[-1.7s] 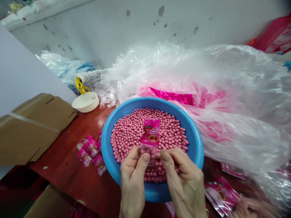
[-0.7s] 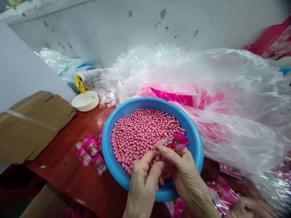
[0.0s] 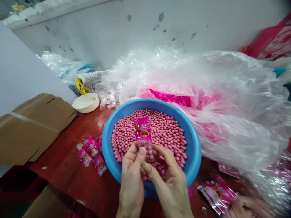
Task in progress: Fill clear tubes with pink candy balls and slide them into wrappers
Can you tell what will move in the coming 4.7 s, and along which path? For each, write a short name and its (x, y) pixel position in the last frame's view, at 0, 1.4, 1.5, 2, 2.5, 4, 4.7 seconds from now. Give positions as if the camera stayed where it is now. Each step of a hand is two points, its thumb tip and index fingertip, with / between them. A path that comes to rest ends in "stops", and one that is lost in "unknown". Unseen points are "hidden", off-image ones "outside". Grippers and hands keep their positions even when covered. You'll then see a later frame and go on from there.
pink wrapper with candy-filled tube: (144, 136) (131, 166) (133, 168) (129, 172) (126, 173) (129, 163) (134, 158)
left hand: (146, 146)/(145, 143) (138, 168)/(142, 160) (140, 171)/(149, 163) (123, 166)/(129, 160) (117, 160)/(111, 155) (121, 145)/(121, 149) (135, 161)/(136, 157)
right hand: (146, 159)/(151, 143) (145, 194)/(139, 169) (148, 195)/(141, 170) (139, 194)/(133, 182) (144, 192)/(141, 171) (146, 177)/(141, 162) (146, 173)/(140, 167)

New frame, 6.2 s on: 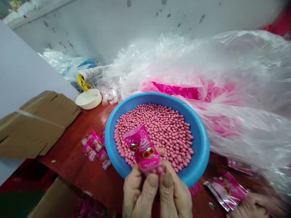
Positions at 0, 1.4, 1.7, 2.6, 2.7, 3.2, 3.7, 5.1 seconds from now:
pink wrapper with candy-filled tube: (144, 151) (173, 160) (161, 150) (176, 161) (174, 159) (147, 149) (142, 158) (92, 140)
left hand: (149, 169)/(149, 156) (169, 178)/(171, 181) (162, 170)/(165, 171) (173, 179)/(170, 171) (169, 174)/(165, 164) (140, 161)/(139, 155) (146, 165)/(150, 163) (89, 147)/(89, 144)
right hand: (163, 175)/(153, 162) (152, 171)/(156, 171) (164, 162)/(160, 161) (156, 164)/(159, 169) (152, 170)/(156, 168) (147, 178)/(142, 172) (147, 180)/(140, 163) unknown

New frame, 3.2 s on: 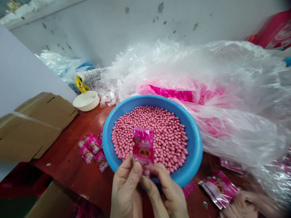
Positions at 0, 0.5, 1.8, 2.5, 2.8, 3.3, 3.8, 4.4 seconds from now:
pink wrapper with candy-filled tube: (143, 150) (138, 158) (89, 142) hidden hidden hidden hidden hidden
pile of pink wrapped candy packs: (93, 150) (93, 150) (93, 150) (95, 149) (85, 163) (72, 168) (83, 173) (83, 177)
left hand: (136, 161)/(135, 155) (142, 165)/(146, 163) (86, 149)/(86, 145) (97, 141)/(99, 138) (83, 150)/(89, 148) (66, 160)/(73, 155) (71, 160)/(77, 157) (73, 160)/(77, 156)
right hand: (143, 177)/(139, 172) (143, 180)/(137, 164) unknown

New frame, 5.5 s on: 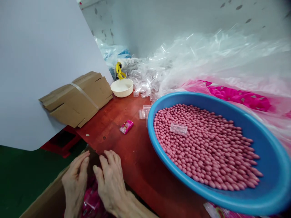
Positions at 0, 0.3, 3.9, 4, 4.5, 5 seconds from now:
blue basin of pink candy balls: (215, 151) (215, 151) (215, 151) (215, 151) (213, 156) (208, 152)
bunch of clear plastic tubes: (145, 113) (145, 113) (135, 131) (142, 138) stops
left hand: (88, 159)/(91, 154) (127, 130)/(126, 124) (134, 125)/(135, 120) (134, 124)/(137, 120) (162, 133)/(158, 122) (159, 132)/(154, 120)
right hand: (96, 169)/(98, 158) (118, 171)/(115, 166) unknown

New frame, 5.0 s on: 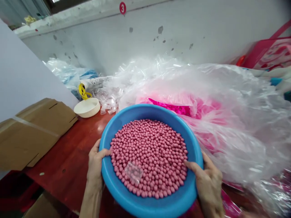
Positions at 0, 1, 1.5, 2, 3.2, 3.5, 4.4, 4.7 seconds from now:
blue basin of pink candy balls: (151, 160) (152, 155) (158, 127) (158, 126) (155, 129) stops
bunch of clear plastic tubes: (95, 163) (95, 163) (95, 163) (102, 169) (121, 158) (121, 158) (109, 155) (110, 148)
left hand: (112, 152)/(109, 141) (111, 151)/(110, 142) (123, 118)/(122, 117) (101, 151)/(101, 142) unknown
right hand: (186, 160)/(189, 149) (184, 146)/(184, 137) (183, 121)/(184, 120) (185, 123)/(187, 120) (165, 132)/(160, 133) (156, 134)/(152, 140) (112, 167)/(117, 148) (116, 156)/(116, 141)

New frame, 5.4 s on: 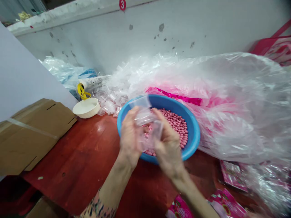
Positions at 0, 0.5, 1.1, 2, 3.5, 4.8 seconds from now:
blue basin of pink candy balls: (159, 128) (159, 128) (159, 128) (159, 128) (159, 149) (161, 152)
bunch of clear plastic tubes: (145, 123) (169, 125) (177, 124) stops
clear plastic tube: hidden (157, 132) (147, 140) (152, 141) (140, 164) (140, 164)
left hand: (138, 107)/(151, 107) (153, 133)/(150, 134) (145, 138)/(144, 142) (154, 146)/(150, 147) (129, 191)/(129, 184) unknown
right hand: (155, 126)/(153, 108) (166, 124)/(163, 121) (154, 138)/(158, 146) (155, 139)/(153, 142) (167, 155)/(166, 151) (165, 155)/(162, 153)

